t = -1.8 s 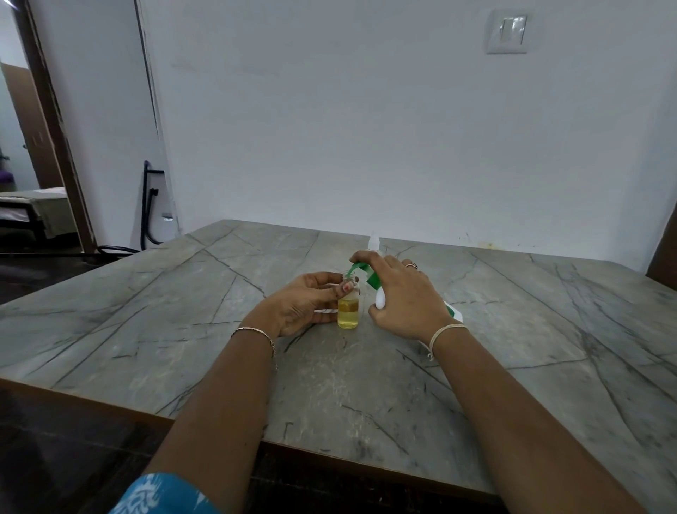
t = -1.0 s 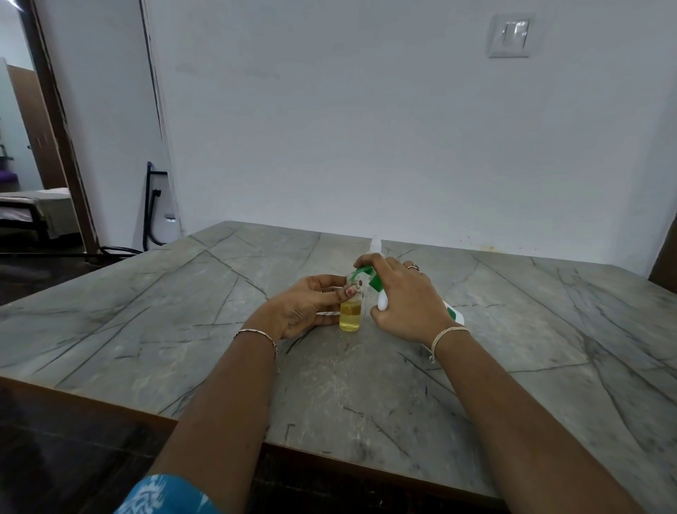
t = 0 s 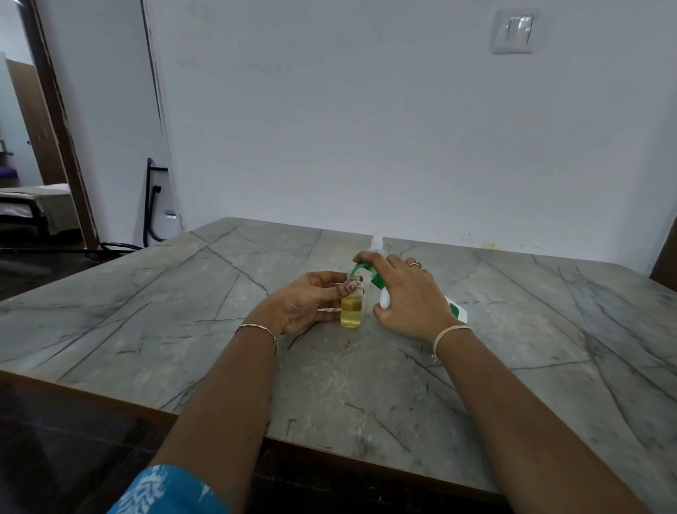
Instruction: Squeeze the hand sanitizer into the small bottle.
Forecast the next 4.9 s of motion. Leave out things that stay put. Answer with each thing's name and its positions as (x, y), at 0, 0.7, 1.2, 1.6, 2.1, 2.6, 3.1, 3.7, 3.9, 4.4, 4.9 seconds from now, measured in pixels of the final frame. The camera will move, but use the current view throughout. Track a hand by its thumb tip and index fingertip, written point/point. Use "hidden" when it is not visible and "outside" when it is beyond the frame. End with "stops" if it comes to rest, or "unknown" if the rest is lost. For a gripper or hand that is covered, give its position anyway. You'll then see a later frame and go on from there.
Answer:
left hand: (354, 289)/(358, 285) (354, 291)/(358, 285) (355, 290)/(359, 285) (355, 290)/(358, 286) (354, 290)/(358, 285) (354, 289)/(358, 284) (355, 309)/(357, 285) stops

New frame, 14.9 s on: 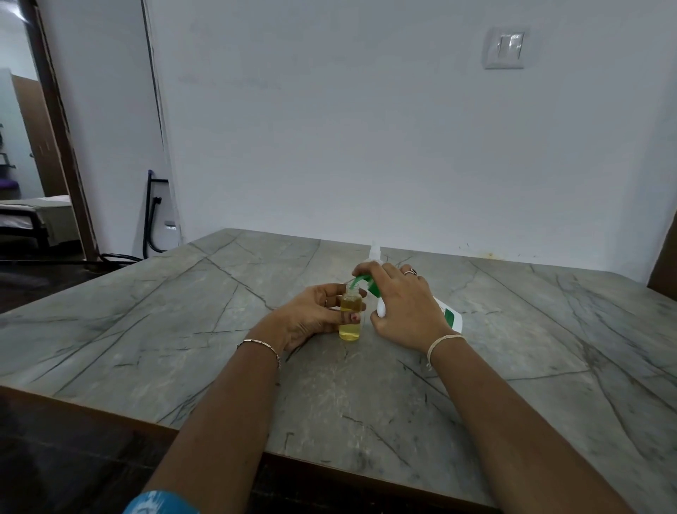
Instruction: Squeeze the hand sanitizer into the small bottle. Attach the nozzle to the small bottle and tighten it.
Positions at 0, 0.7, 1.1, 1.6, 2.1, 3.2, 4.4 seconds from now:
white sanitizer bottle with green pump: (409, 309) (411, 310) (410, 310) (413, 310) (447, 304) (476, 300) (476, 300)
blue spray nozzle with tube: hidden hidden hidden hidden (394, 326) (394, 326) (401, 247)
left hand: (359, 320)/(363, 297) (360, 320)/(363, 296) (358, 321)/(361, 296) (359, 326)/(366, 296) (363, 320)/(362, 294) (361, 322)/(355, 301) (357, 326)/(353, 310)
right hand: (371, 312)/(358, 272) (370, 313)/(358, 269) (371, 312)/(359, 271) (379, 311)/(368, 250) (416, 280)/(424, 249) (452, 254)/(513, 235) (395, 253)/(398, 234)

